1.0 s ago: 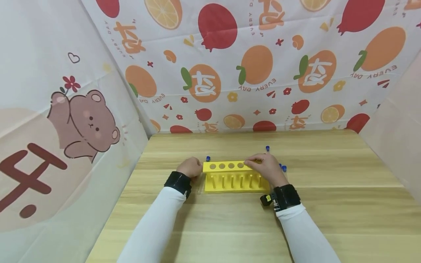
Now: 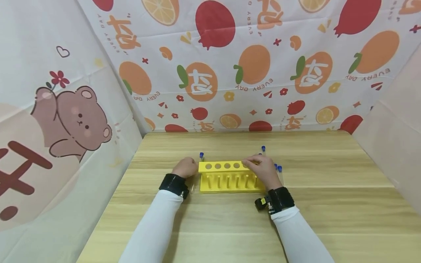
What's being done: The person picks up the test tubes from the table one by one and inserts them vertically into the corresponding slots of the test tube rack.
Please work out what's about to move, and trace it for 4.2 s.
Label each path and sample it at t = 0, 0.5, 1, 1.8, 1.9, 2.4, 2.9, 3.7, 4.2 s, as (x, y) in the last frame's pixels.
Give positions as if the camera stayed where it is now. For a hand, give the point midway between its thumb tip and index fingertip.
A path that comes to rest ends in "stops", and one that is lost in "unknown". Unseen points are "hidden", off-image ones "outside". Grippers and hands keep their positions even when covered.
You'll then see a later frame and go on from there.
clear test tube with blue cap: (197, 173) (193, 161) (187, 152) (181, 147) (183, 145) (189, 141) (204, 143) stops
left hand: (184, 169) (182, 158) (176, 147) (179, 144) (180, 143) (189, 141) (200, 143) stops

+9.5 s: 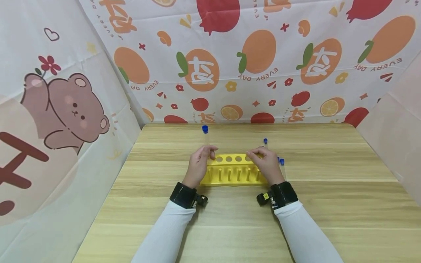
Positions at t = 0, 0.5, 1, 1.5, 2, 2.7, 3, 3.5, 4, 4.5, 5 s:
clear test tube with blue cap: (208, 146) (207, 145) (208, 146) (209, 148) (206, 151) (209, 153) (210, 155) (210, 155) (209, 155) stops

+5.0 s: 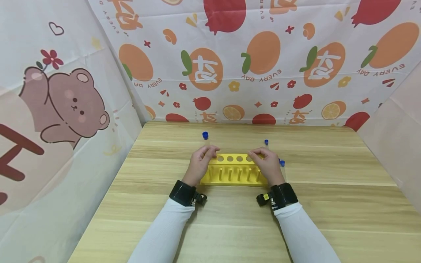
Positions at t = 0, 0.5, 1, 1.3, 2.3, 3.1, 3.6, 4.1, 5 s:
clear test tube with blue cap: (209, 152) (210, 153) (210, 155) (210, 156) (210, 162) stops

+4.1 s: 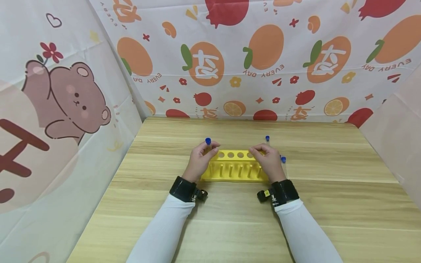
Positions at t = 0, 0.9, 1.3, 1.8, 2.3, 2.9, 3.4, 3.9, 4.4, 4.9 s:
clear test tube with blue cap: (287, 176) (287, 176) (287, 176) (287, 176) (287, 176) (287, 176) (286, 182) (289, 180) (297, 166) (295, 162)
left hand: (207, 147) (207, 149) (207, 155) stops
right hand: (239, 149) (239, 149) (240, 151) (240, 152) (264, 150) (269, 156) (271, 159) (274, 157) (280, 139) (281, 138)

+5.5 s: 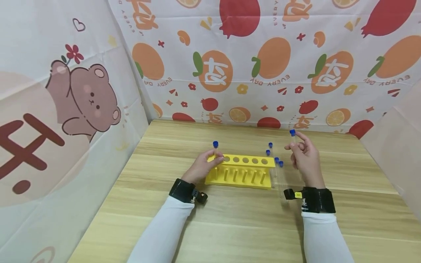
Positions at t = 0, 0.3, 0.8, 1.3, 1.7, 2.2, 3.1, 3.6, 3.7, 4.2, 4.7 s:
clear test tube with blue cap: (295, 157) (291, 151) (285, 148) (279, 144) (272, 145) (262, 145) (258, 144) (257, 137) (256, 134) (249, 133) (245, 134)
right hand: (283, 137) (277, 136) (266, 138) (261, 135) (253, 137) (242, 137) (234, 133) (239, 128) (239, 126) (234, 129) (230, 131)

